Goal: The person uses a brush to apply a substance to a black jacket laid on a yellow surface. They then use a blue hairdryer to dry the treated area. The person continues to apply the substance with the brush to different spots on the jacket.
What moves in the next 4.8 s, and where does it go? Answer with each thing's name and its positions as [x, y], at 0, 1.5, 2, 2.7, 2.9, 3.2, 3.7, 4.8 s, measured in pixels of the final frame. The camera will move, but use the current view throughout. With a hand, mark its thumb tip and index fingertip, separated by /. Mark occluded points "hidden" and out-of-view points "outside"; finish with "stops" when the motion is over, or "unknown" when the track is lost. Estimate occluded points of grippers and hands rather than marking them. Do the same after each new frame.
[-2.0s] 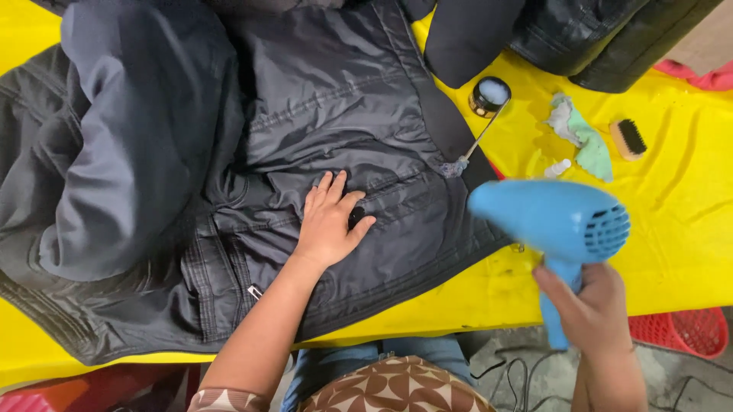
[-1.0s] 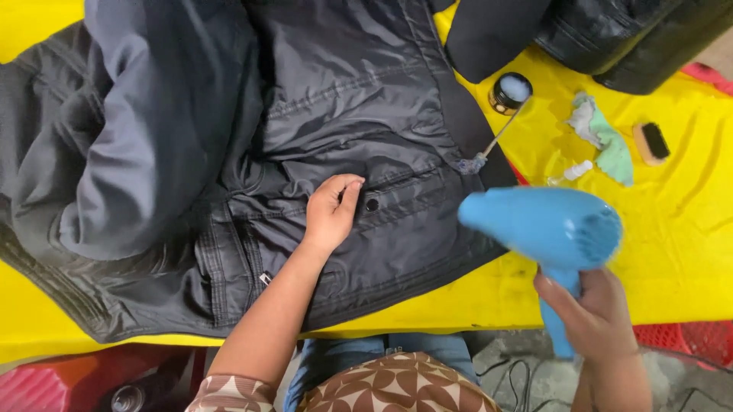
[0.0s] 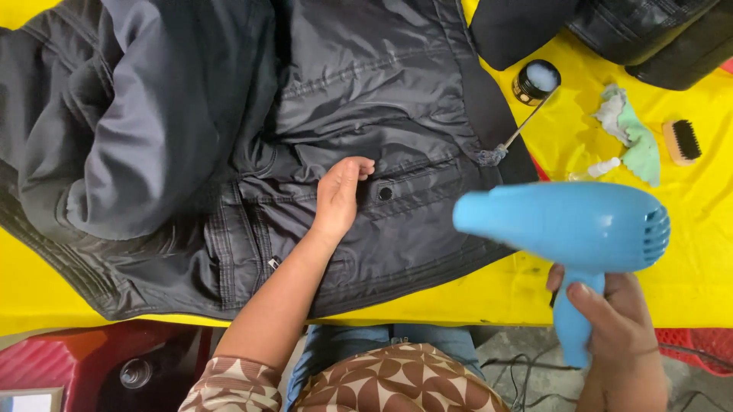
blue hairdryer: [570, 237] [541, 216] [562, 225] [714, 219] [708, 234] [690, 226] [678, 209] [666, 210]
left hand: [351, 163]/[372, 167] [278, 137]/[316, 139] [285, 137]/[319, 142] [416, 228]/[408, 176] [431, 230]/[427, 176] [469, 216]/[457, 160] [394, 199]/[378, 145] [395, 190]/[373, 142]
right hand: [577, 284]/[557, 277] [531, 255]/[526, 252] [551, 269]/[550, 240] [703, 230]/[682, 245] [720, 244]/[678, 244] [707, 236]/[666, 237] [689, 227]/[681, 231] [495, 177]/[548, 155]

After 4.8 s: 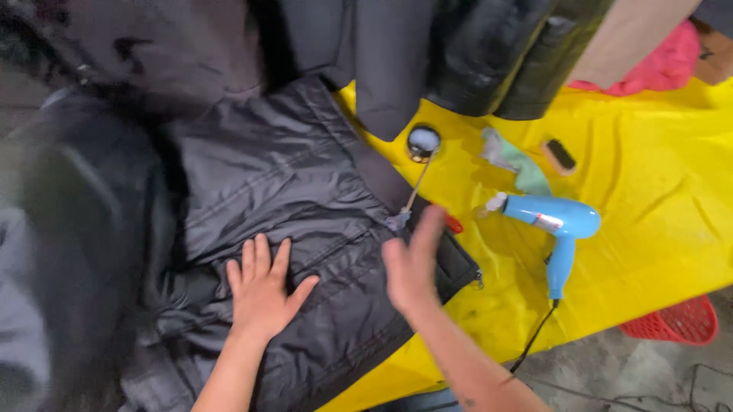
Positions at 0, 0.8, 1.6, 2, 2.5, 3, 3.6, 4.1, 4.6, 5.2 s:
stick brush with cloth-wrapped tip: [412, 196] [412, 196] [410, 188] [423, 192] [354, 259] [363, 262] [415, 256] [413, 257] [407, 270] [433, 266]
black padded jacket: [200, 263] [200, 263] [200, 263] [200, 263] [200, 263] [200, 263] [200, 263] [200, 263] [200, 263] [175, 285]
left hand: [314, 280]/[284, 241] [315, 276]/[292, 245] [325, 287]/[302, 249] [320, 285]/[312, 258] [318, 288]/[307, 260] [317, 289]/[305, 260] [304, 274]/[290, 247] [251, 267]/[235, 242] [228, 296]/[209, 285] [222, 300]/[220, 298]
right hand: [395, 245]/[434, 213] [343, 332]/[314, 302] [378, 212]/[389, 205] [407, 225]/[409, 210] [326, 268]/[328, 262] [323, 276]/[326, 267] [366, 246]/[371, 232] [367, 247]/[371, 233] [371, 250]/[366, 234] [379, 257]/[382, 234]

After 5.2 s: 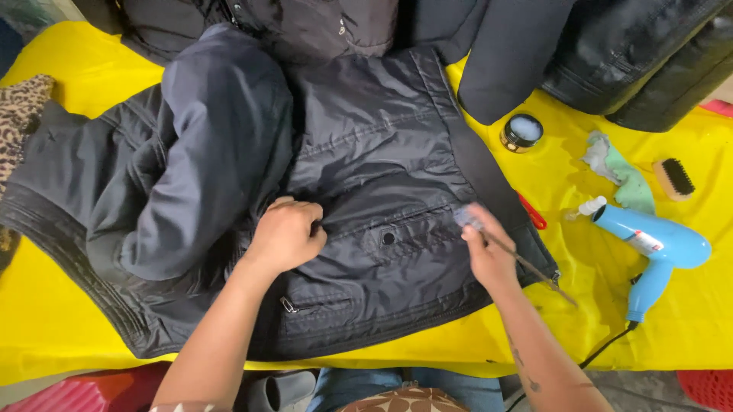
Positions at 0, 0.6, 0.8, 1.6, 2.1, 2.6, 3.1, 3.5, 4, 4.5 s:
stick brush with cloth-wrapped tip: [511, 253] [490, 236] [497, 236] [537, 320] [436, 248] [551, 198] [556, 122] [544, 115] [555, 116] [502, 189]
black padded jacket: [277, 208] [275, 216] [276, 216] [283, 234] [303, 211] stops
left hand: [317, 228]/[315, 227] [356, 359]/[354, 293] [364, 346]/[365, 301] [349, 398]/[355, 366] [418, 229]/[420, 208] [425, 245]/[421, 209] stops
right hand: [462, 228]/[469, 209] [474, 211]/[495, 190] [485, 210]/[512, 193] [518, 286]/[542, 272] [427, 225]/[432, 202] [527, 150]/[520, 160] [546, 114]/[544, 115] [516, 120]/[520, 123] [529, 113]/[535, 118] [457, 191]/[457, 192]

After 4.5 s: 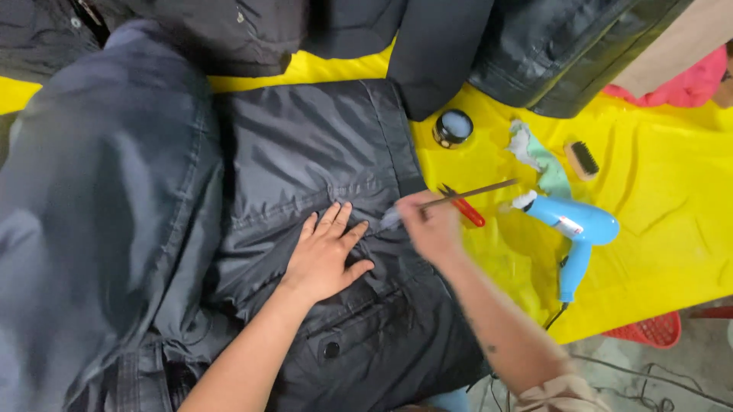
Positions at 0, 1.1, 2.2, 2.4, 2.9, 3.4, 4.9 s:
stick brush with cloth-wrapped tip: [447, 199] [427, 201] stops
small white spray bottle: [523, 200] [523, 200] [462, 221] [459, 226] [436, 248] [421, 239] [453, 242]
left hand: [372, 265]/[364, 225] [369, 254]/[357, 218] [368, 254]/[358, 218] [369, 254]/[359, 218] [366, 255]/[358, 220] [133, 206]/[189, 171] [121, 204]/[178, 172]
right hand: [400, 204]/[400, 204] [529, 187]/[570, 167] [474, 211]/[452, 194] [474, 207]/[456, 200] [419, 250]/[419, 229] [410, 235]/[407, 224] [445, 234]/[452, 217]

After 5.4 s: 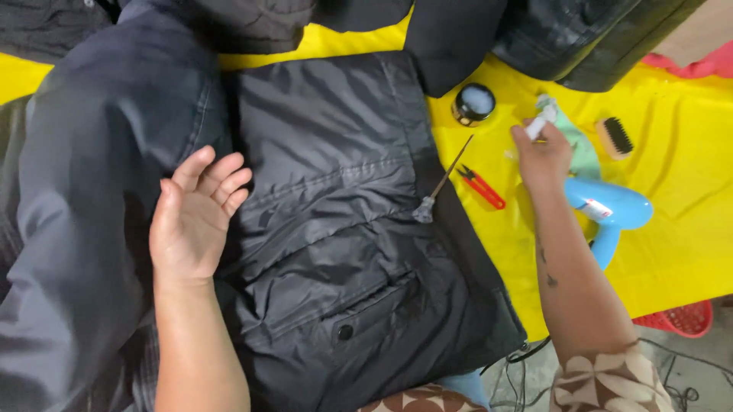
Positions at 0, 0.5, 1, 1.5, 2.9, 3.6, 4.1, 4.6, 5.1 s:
stick brush with cloth-wrapped tip: [442, 182] [442, 182] [442, 182] [465, 185] [403, 190] [413, 193] [403, 184] [393, 175] [412, 186]
small white spray bottle: [539, 124] [531, 149] [502, 170] stops
left hand: [164, 183]/[210, 151] [209, 180]/[237, 152] [217, 181]/[242, 155] [364, 233]/[365, 214] [366, 252]/[351, 207] [368, 253]/[353, 207] [367, 252]/[349, 207] [367, 245]/[354, 204] [352, 218]/[352, 222]
right hand: [517, 127]/[525, 124] [499, 157]/[545, 142] [485, 171]/[513, 151] [428, 196]/[465, 162] [352, 220]/[354, 209] [361, 225]/[369, 217] [348, 218]/[355, 213] [339, 215]/[357, 220] [348, 210]/[370, 172]

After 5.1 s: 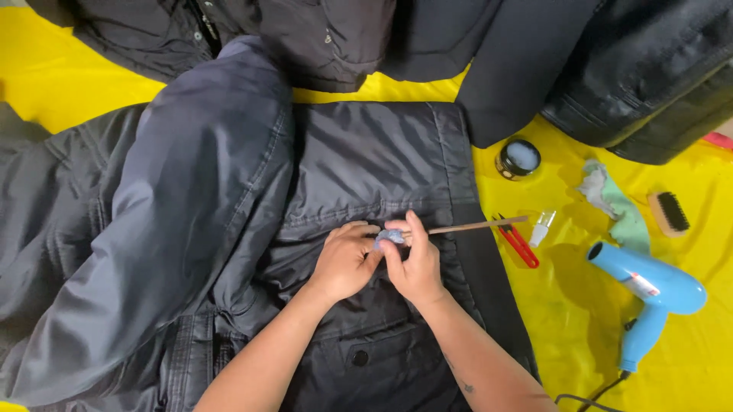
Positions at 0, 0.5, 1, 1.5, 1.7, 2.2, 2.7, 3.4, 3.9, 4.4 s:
stick brush with cloth-wrapped tip: [447, 230] [426, 200] [426, 195] [428, 209] [431, 218] [438, 215] [423, 226] [416, 231] [420, 246] [423, 250]
left hand: [384, 250]/[383, 254] [391, 264]/[386, 251] [384, 256]/[382, 256] [391, 263]/[383, 241] [384, 256]/[378, 236] [389, 256]/[385, 237] [391, 277]/[381, 235] [390, 278]/[382, 236] [388, 280]/[381, 239] [383, 277]/[381, 240]
right hand: [382, 242]/[409, 211] [384, 240]/[426, 200] [399, 232]/[443, 198] [406, 230]/[404, 224] [413, 225]/[406, 229] [407, 227]/[407, 228] [388, 236]/[395, 238] [385, 243]/[394, 244] [387, 252]/[391, 253] [375, 253]/[379, 247]

